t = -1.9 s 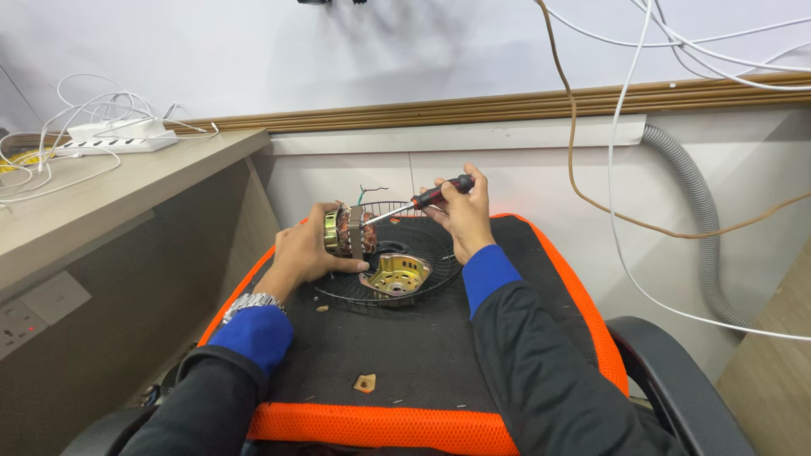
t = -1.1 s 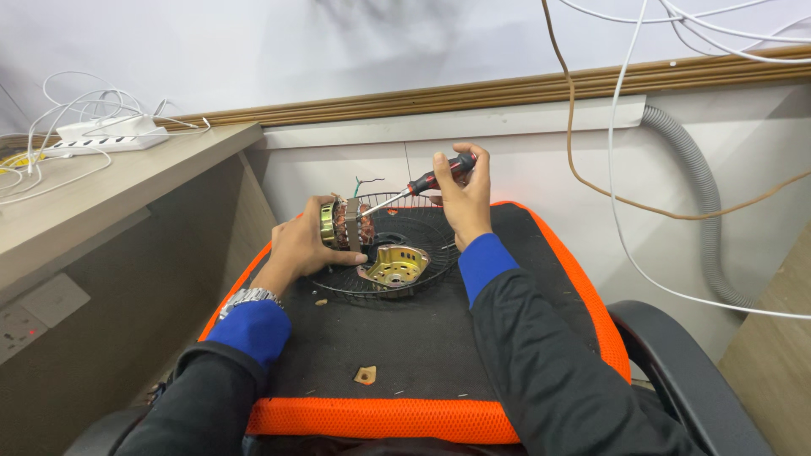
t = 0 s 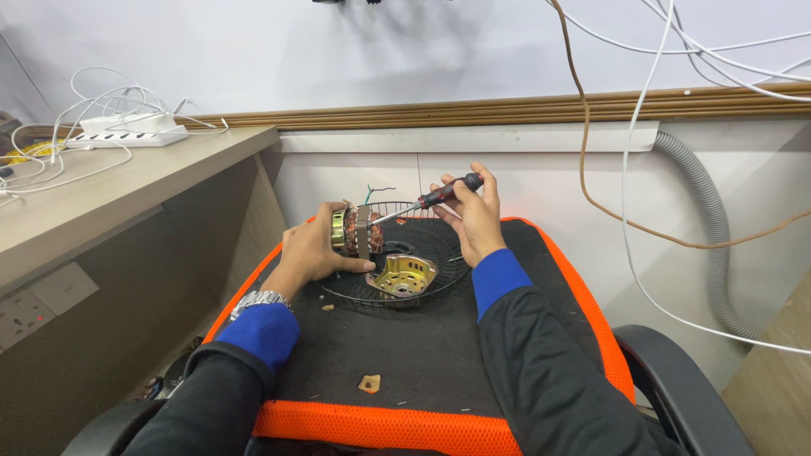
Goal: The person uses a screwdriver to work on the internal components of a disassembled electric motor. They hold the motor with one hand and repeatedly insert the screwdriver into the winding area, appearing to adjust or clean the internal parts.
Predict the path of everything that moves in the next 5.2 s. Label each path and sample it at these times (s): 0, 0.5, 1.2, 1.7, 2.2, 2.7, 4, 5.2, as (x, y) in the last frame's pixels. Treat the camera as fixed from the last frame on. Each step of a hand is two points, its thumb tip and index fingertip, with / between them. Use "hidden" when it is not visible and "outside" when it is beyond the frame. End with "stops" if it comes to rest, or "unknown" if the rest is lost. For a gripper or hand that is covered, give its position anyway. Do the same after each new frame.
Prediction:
right hand: (460, 182)/(471, 165) (455, 178)/(466, 171) (465, 182)/(474, 169) (468, 174)/(466, 168) (498, 170)/(467, 168) (509, 168)/(471, 172) (484, 164)/(470, 172) (482, 164)/(465, 163)

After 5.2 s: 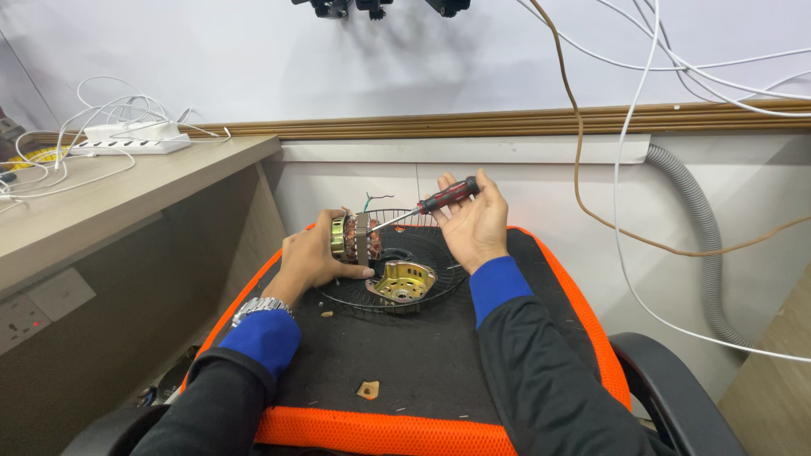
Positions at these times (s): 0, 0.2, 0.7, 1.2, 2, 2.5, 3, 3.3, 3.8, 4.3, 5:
right hand: (482, 175)/(465, 174) (459, 180)/(457, 180) (467, 180)/(462, 171) (473, 180)/(464, 179) (462, 181)/(463, 190) (449, 188)/(461, 190) (457, 179)/(467, 193) (471, 180)/(464, 176) (476, 182)/(460, 180) (493, 178)/(470, 188) (473, 179)/(461, 173)

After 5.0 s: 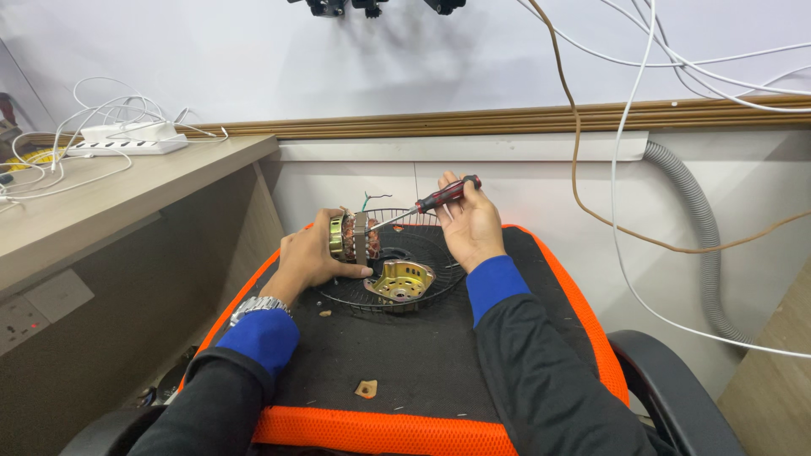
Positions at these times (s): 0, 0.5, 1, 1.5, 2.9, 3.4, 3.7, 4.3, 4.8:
left hand: (370, 277)/(338, 213) (370, 278)/(339, 214) (370, 278)/(340, 213) (369, 277)/(338, 214) (370, 275)/(342, 198) (372, 271)/(353, 201) (379, 272)/(352, 190) (372, 273)/(358, 208) (372, 274)/(358, 209)
right hand: (470, 176)/(459, 171) (487, 175)/(468, 186) (481, 178)/(473, 186) (475, 177)/(465, 185) (469, 177)/(471, 179) (462, 180)/(459, 182) (475, 180)/(467, 180) (478, 180)/(467, 176) (492, 175)/(467, 175)

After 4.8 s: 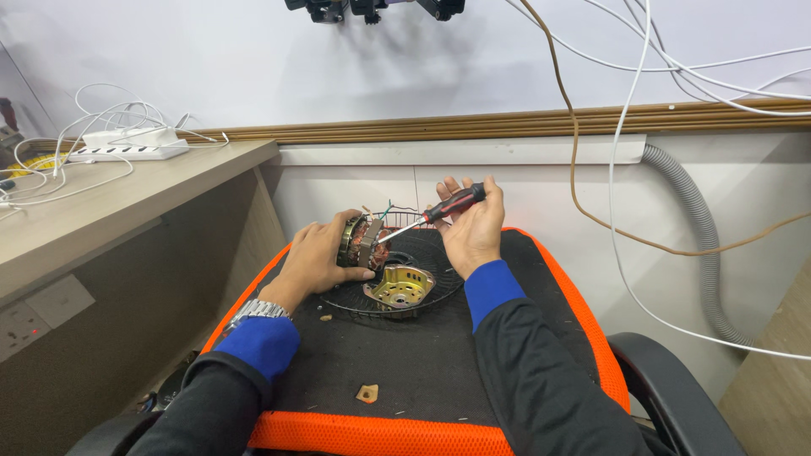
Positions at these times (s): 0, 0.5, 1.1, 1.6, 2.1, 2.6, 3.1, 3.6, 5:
red and black screwdriver: (436, 213) (435, 217) (434, 215) (437, 217) (435, 215) (432, 208) (428, 200) (423, 196) (445, 202)
right hand: (490, 179)/(465, 179) (474, 181)/(471, 185) (485, 180)/(472, 179) (460, 189)/(471, 182) (464, 176)/(453, 180) (459, 195)/(459, 175) (465, 172)/(460, 161) (455, 165)/(452, 158) (466, 188)/(477, 188)

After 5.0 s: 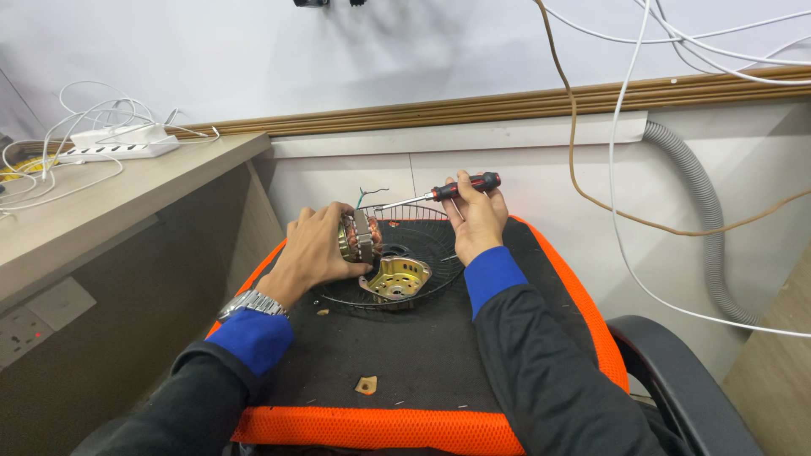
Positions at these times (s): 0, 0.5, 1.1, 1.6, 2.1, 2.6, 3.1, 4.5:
motor stator with copper windings: (359, 236) (358, 232) (328, 210) (353, 236) (351, 237) (358, 238) (370, 239) (357, 237)
left hand: (364, 271)/(345, 211) (370, 262)/(347, 201) (357, 230)/(297, 189) (359, 267)/(333, 212) (355, 266)/(339, 212) (359, 268)/(351, 211) (378, 261)/(369, 212) (368, 230)/(338, 208)

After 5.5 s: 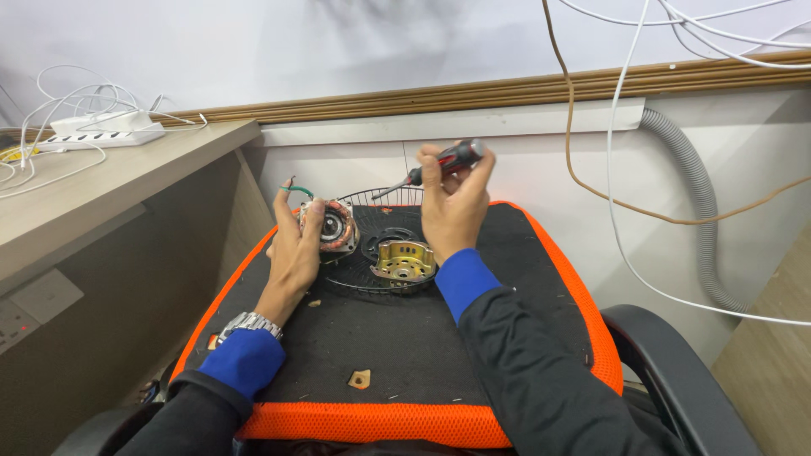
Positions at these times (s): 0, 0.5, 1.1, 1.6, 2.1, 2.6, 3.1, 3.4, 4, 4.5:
red and black screwdriver: (427, 172) (410, 177) (404, 176) (403, 172) (411, 170) (418, 181) (429, 186) (423, 172) stops
left hand: (318, 205)/(288, 184) (328, 209)/(308, 184) (329, 209)/(316, 204) (337, 207)/(322, 205) (330, 210)/(318, 206) (333, 210)/(310, 208) (328, 208)/(318, 207) stops
right hand: (429, 156)/(458, 146) (401, 166)/(431, 152) (394, 167)/(418, 149) (396, 162)/(418, 158) (433, 142)/(432, 127) (452, 152)/(451, 139) (455, 161)/(465, 160) (452, 152)/(457, 147) (451, 155)/(460, 161) (447, 159)/(460, 158)

